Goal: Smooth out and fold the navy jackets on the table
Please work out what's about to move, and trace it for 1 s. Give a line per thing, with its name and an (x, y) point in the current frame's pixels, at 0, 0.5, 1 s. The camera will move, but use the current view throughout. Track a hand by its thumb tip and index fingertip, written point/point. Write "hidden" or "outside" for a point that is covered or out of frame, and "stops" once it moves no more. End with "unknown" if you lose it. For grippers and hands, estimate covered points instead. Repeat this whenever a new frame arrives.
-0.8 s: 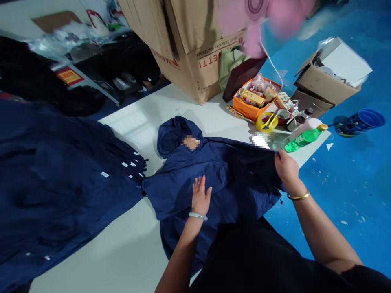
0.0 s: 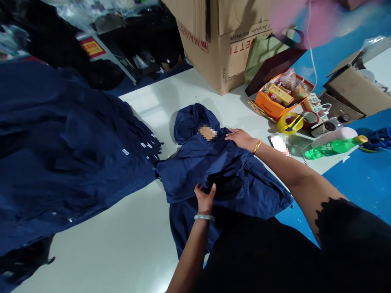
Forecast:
left hand: (214, 185)/(200, 184) (189, 171)/(189, 172) (189, 178)/(182, 179)
right hand: (234, 141)/(226, 141) (239, 122)/(235, 121) (250, 159)/(243, 154)

